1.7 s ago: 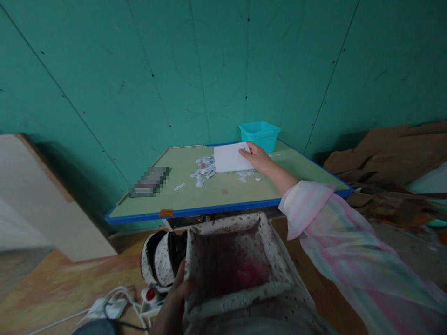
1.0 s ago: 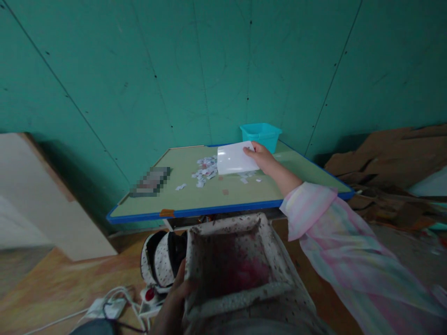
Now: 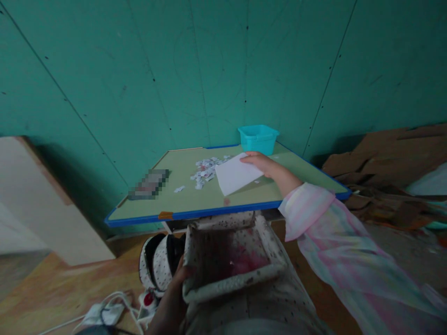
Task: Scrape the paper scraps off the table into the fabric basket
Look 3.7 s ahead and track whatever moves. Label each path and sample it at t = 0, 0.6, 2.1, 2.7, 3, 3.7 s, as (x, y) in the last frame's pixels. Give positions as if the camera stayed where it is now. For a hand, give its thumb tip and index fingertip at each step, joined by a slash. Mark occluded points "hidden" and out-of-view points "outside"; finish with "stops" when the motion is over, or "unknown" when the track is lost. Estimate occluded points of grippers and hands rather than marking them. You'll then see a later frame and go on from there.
white plastic scraper card: (237, 174) (236, 178) (239, 152) (208, 162) (208, 168) (218, 166)
pile of paper scraps: (209, 169) (210, 168) (219, 169) (204, 178) (201, 183) (205, 181)
left hand: (193, 268)/(194, 253) (196, 259)/(203, 246) (195, 262)/(198, 245) (189, 264)/(193, 246) stops
right hand: (240, 160)/(238, 158) (237, 165)/(235, 164) (247, 145)/(248, 143) (217, 157)/(219, 151) (216, 163)/(216, 158) (226, 157)/(224, 154)

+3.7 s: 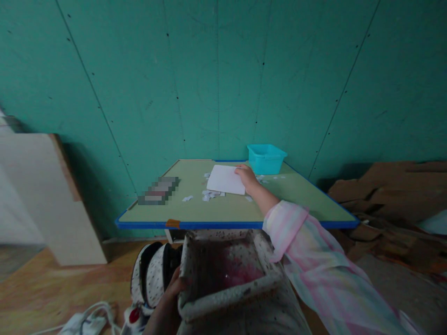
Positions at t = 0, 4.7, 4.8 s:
white plastic scraper card: (226, 180) (238, 191) (241, 191)
pile of paper scraps: (213, 194) (217, 175) (219, 175)
right hand: (235, 172)/(234, 169) (246, 182)/(242, 177) (250, 182)/(246, 177)

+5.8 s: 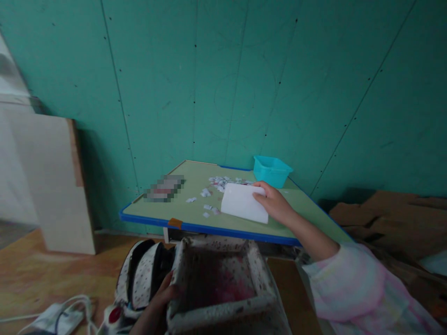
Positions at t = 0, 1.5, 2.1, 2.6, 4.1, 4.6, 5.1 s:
white plastic scraper card: (244, 203) (231, 189) (248, 191) (242, 190) (238, 200) (235, 215) (233, 233)
pile of paper scraps: (225, 181) (206, 196) (223, 185) (219, 184) (232, 185) (237, 190) (237, 190)
right hand: (254, 195)/(250, 188) (240, 183)/(236, 177) (258, 186)/(256, 180) (250, 185)/(248, 180) (250, 201)/(244, 194) (250, 222)/(238, 216) (257, 245)/(240, 238)

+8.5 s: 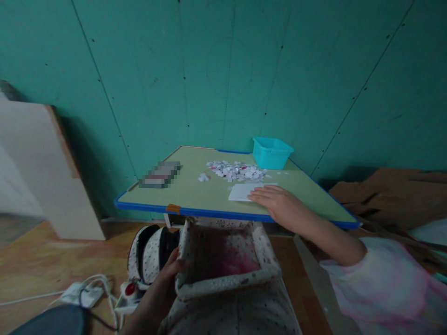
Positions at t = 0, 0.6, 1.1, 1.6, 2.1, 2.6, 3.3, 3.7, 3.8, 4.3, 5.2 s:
white plastic scraper card: (249, 192) (230, 210) (249, 175) (232, 169) (218, 190) (234, 200) (226, 200) (240, 178) (242, 178) (236, 185) (234, 184)
right hand: (264, 201)/(246, 197) (257, 223)/(235, 213) (261, 181)/(251, 175) (243, 175)/(230, 169) (236, 196)/(220, 192) (255, 206)/(237, 201) (247, 205)/(228, 199) (255, 187)/(242, 179) (258, 185)/(245, 178) (256, 188)/(241, 183) (254, 189)/(239, 184)

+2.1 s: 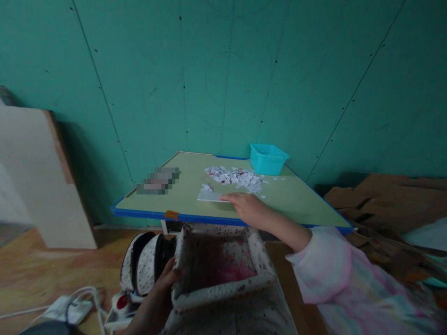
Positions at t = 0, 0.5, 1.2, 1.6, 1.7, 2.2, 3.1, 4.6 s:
white plastic scraper card: (217, 196) (232, 207) (224, 206) (238, 185) (240, 184) (234, 192) (232, 191) (245, 196)
right hand: (234, 203)/(218, 199) (253, 213)/(235, 207) (245, 211)/(226, 205) (252, 194)/(240, 186) (255, 192)/(242, 184) (254, 194)/(239, 189) (251, 196)/(237, 190) (264, 201)/(251, 196)

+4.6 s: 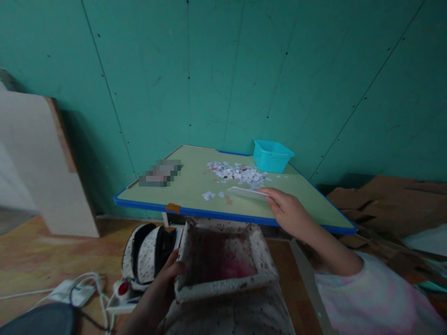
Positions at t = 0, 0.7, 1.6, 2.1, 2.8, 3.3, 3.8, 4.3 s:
white plastic scraper card: (249, 192) (237, 189) (242, 200) (244, 208) (238, 211) (242, 214) (235, 219) (244, 218)
right hand: (268, 198)/(255, 192) (253, 191)/(240, 186) (263, 209)/(246, 201) (268, 217)/(251, 208) (264, 224)/(244, 215) (269, 220)/(250, 214) (264, 233)/(242, 226) (270, 224)/(253, 219)

